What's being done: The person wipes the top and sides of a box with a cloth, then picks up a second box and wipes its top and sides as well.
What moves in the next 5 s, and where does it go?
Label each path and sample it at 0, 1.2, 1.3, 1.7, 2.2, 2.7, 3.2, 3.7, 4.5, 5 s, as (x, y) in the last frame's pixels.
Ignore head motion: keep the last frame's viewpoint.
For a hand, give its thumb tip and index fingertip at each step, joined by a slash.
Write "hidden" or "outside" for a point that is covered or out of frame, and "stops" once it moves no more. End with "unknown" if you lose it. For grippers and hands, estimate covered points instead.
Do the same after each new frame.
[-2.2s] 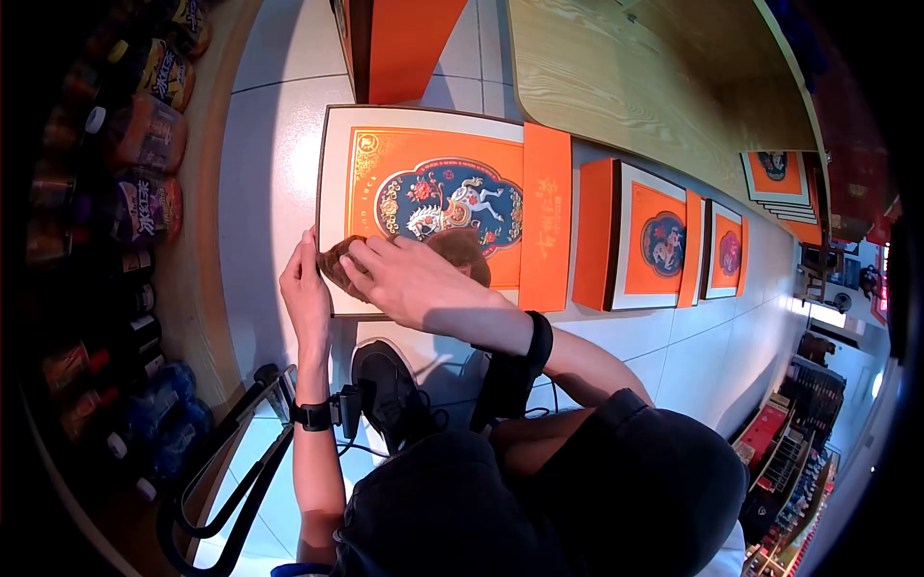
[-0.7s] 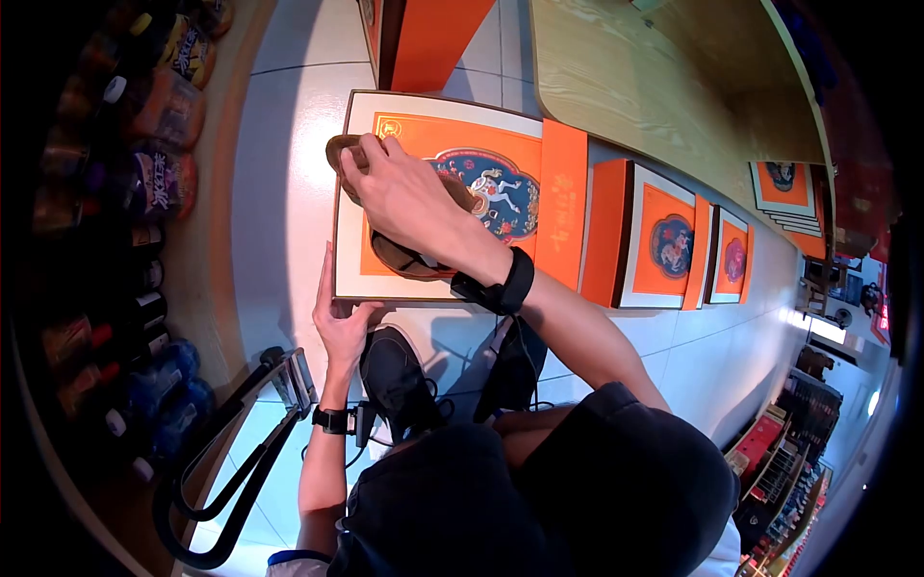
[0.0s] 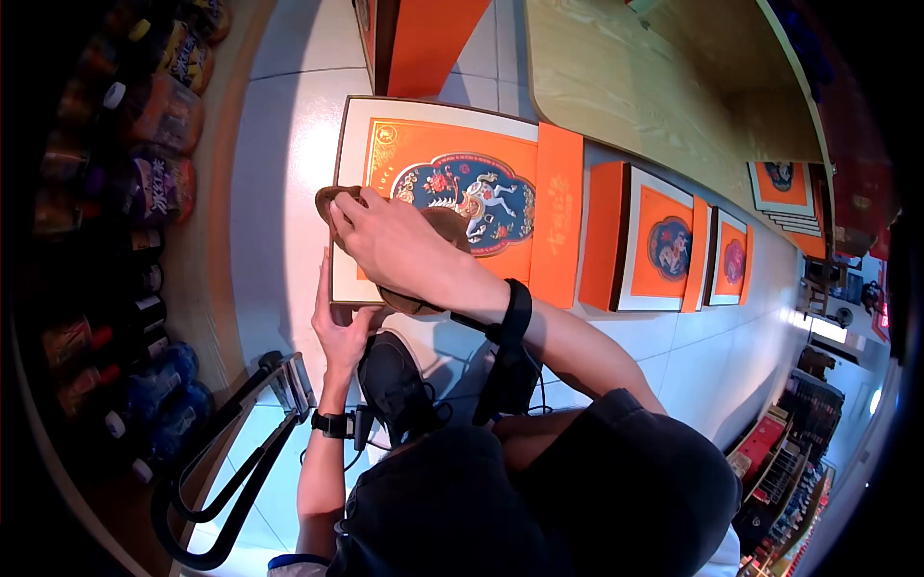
brown cloth: (404, 242) (413, 268) (413, 269) (412, 278) (416, 287) (447, 296) (439, 248) (444, 257) (442, 270) (444, 286)
left hand: (374, 299)/(330, 252) (366, 298)/(329, 263) (367, 299)/(333, 264) (368, 298)/(340, 269) (370, 294)/(339, 264) (371, 295)/(327, 253) (317, 265)/(316, 234) (340, 227)/(329, 198) stops
right hand: (366, 242)/(353, 211) (367, 304)/(366, 287) (368, 308)/(368, 291) (365, 321)/(364, 307) (372, 323)/(351, 294) (408, 326)/(396, 300) (396, 247)/(398, 191) (385, 252)/(385, 206) (383, 288)/(367, 244) (386, 312)/(368, 266)

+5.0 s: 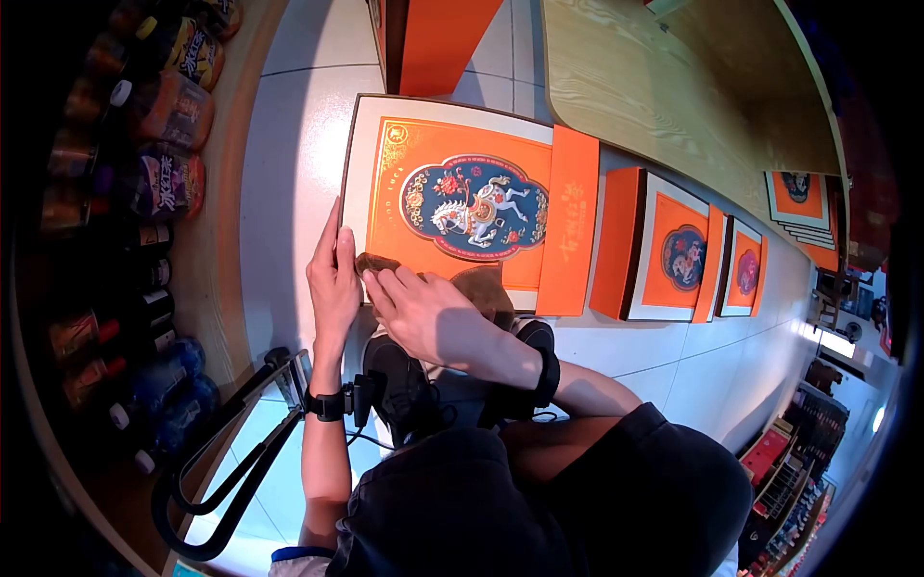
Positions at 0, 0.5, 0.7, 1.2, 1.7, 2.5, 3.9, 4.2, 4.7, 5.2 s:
brown cloth: (450, 290) (452, 299) (454, 301) (469, 335) (454, 294) (460, 290) (487, 305) stops
right hand: (391, 314)/(374, 268) (408, 329)/(385, 290) (412, 335)/(388, 295) (419, 377)/(412, 352) (411, 283)/(415, 233) (407, 288)/(412, 233) (449, 311)/(464, 256) (459, 317)/(471, 267) (465, 317)/(481, 266) (444, 310)/(462, 255)

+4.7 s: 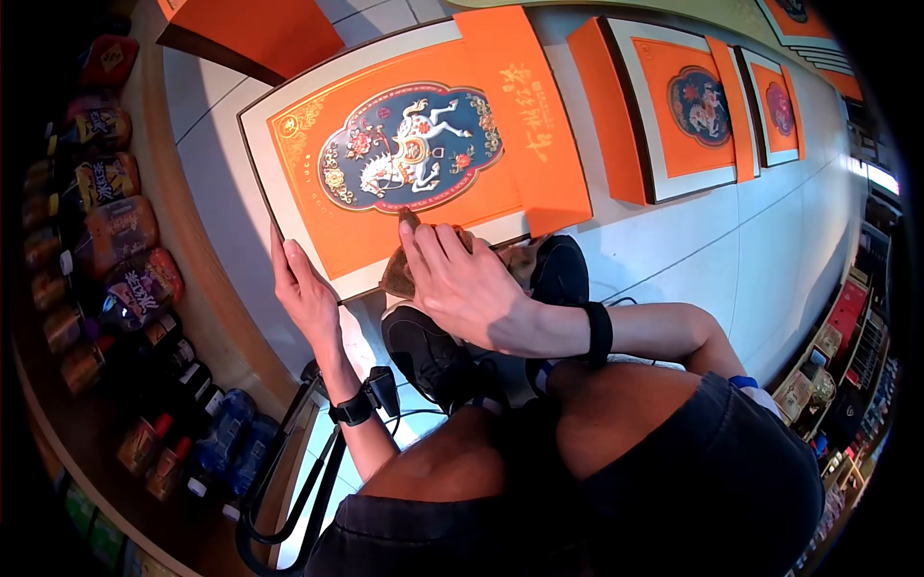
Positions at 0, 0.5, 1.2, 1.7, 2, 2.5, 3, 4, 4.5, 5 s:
brown cloth: (452, 260) (447, 255) (465, 260) (484, 266) (471, 250) (481, 246) (485, 250) (534, 257) (526, 215) (504, 193)
right hand: (426, 280)/(415, 220) (400, 283)/(385, 221) (439, 279)/(413, 220) (477, 296)/(432, 265) (439, 259)/(407, 218) (462, 258)/(440, 216) (473, 250)/(463, 207) (519, 278)/(495, 244) (538, 216)/(520, 175) (516, 193)/(506, 143)

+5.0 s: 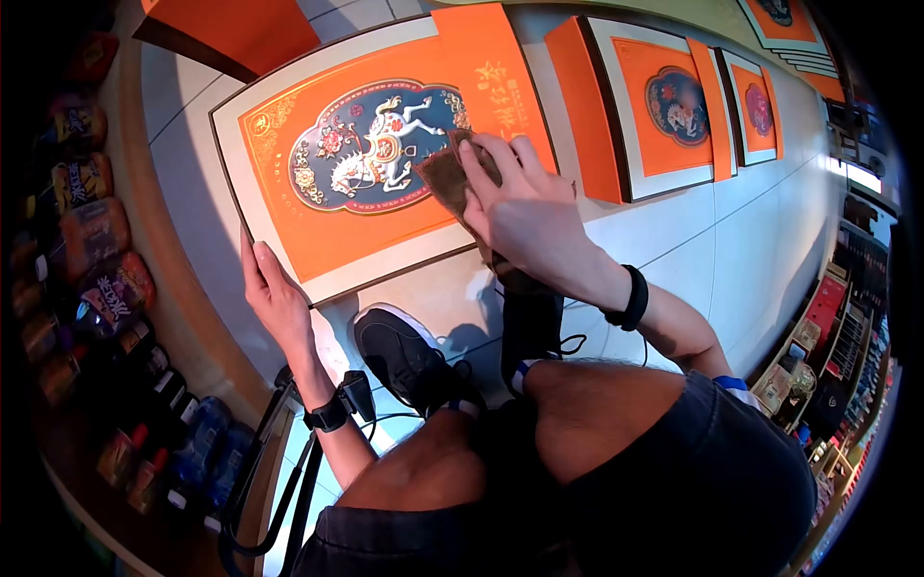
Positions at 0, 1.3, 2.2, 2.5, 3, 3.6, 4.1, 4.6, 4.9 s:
brown cloth: (474, 195) (445, 236) (434, 274) (557, 141) (507, 89) (490, 98) (494, 120) (498, 171) (586, 88)
left hand: (260, 241)/(248, 224) (258, 239)/(241, 221) (259, 238)/(245, 222) (263, 236)/(245, 220) (269, 244)/(240, 204) stops
right hand: (485, 195)/(476, 144) (455, 260)/(431, 210) (448, 286)/(401, 248) (574, 94)/(556, 50) (478, 55)/(482, 14) (464, 112)/(457, 64) (452, 143)/(454, 93) (480, 189)/(446, 150) (577, 61)/(566, 14)

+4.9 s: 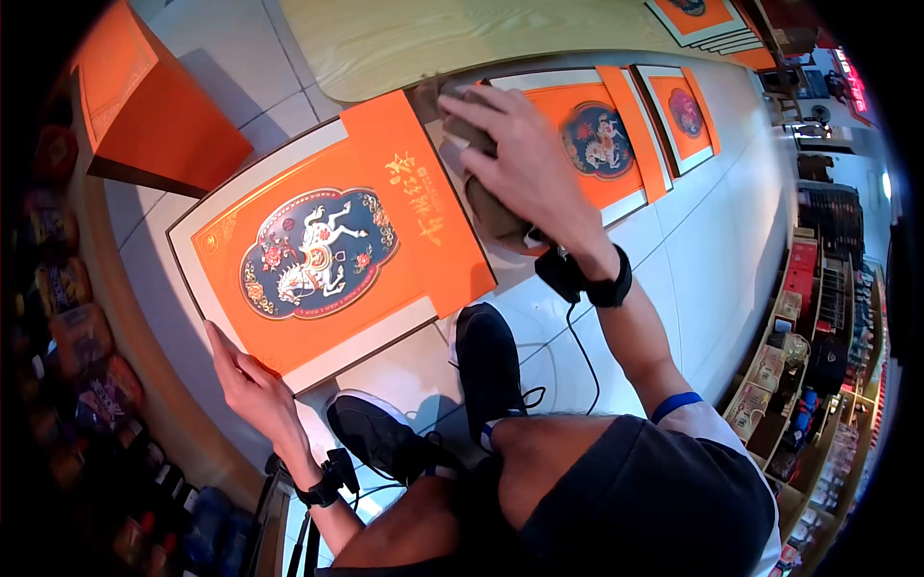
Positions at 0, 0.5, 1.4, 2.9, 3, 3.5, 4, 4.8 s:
brown cloth: (484, 166) (462, 156) (471, 176) (503, 233) (506, 238) (517, 259) (524, 268) (532, 300)
right hand: (471, 141)/(453, 95) (441, 124)/(421, 87) (443, 153)/(422, 118) (479, 227)/(452, 182) (481, 233)/(453, 186) (492, 259)/(470, 216) (496, 269)/(471, 228) (511, 299)/(483, 258)

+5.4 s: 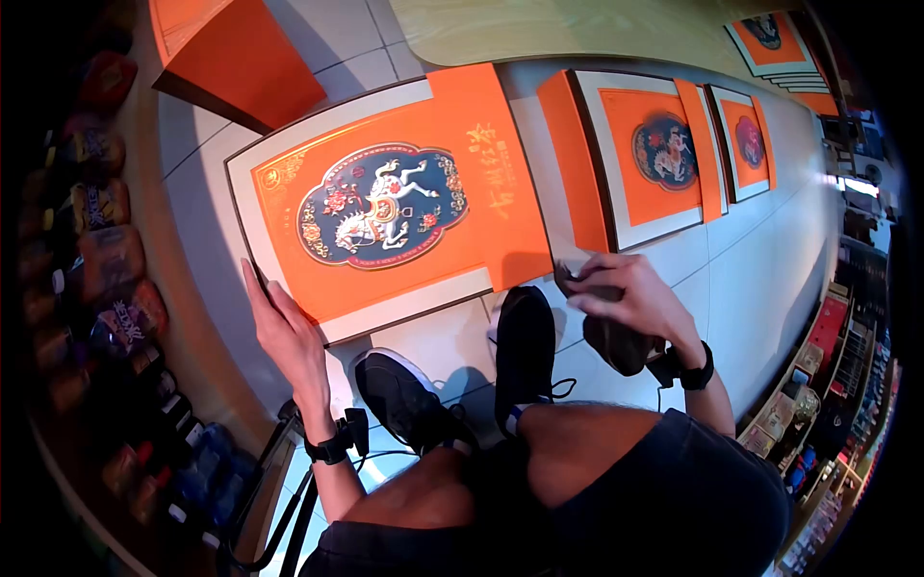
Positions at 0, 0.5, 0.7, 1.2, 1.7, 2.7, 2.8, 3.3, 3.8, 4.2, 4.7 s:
brown cloth: (609, 320) (584, 261) (577, 260) (565, 280) (540, 310) (517, 172) (516, 176) (507, 182) (513, 181) (520, 193) (520, 204)
orange gift box with white horse design: (384, 205) (384, 205) (382, 204) (377, 209) (382, 209) (419, 205) (414, 206) (401, 204) stops
left hand: (277, 281)/(249, 263) (259, 251)/(248, 243) (258, 248)/(261, 249) (244, 240)/(250, 248) (301, 219)/(257, 203) (508, 153)/(495, 103) (502, 157)/(493, 106) (495, 153)/(495, 102) (490, 148)/(494, 103) stops
right hand: (583, 300)/(582, 281) (557, 179)/(547, 171) (545, 173)/(537, 162) (523, 203)/(502, 190) (495, 240)/(491, 232) (526, 110)/(513, 90) (522, 105)/(498, 88) (502, 105)/(482, 88) (507, 111)/(492, 91) (510, 128)/(498, 106) (508, 136)/(496, 111)

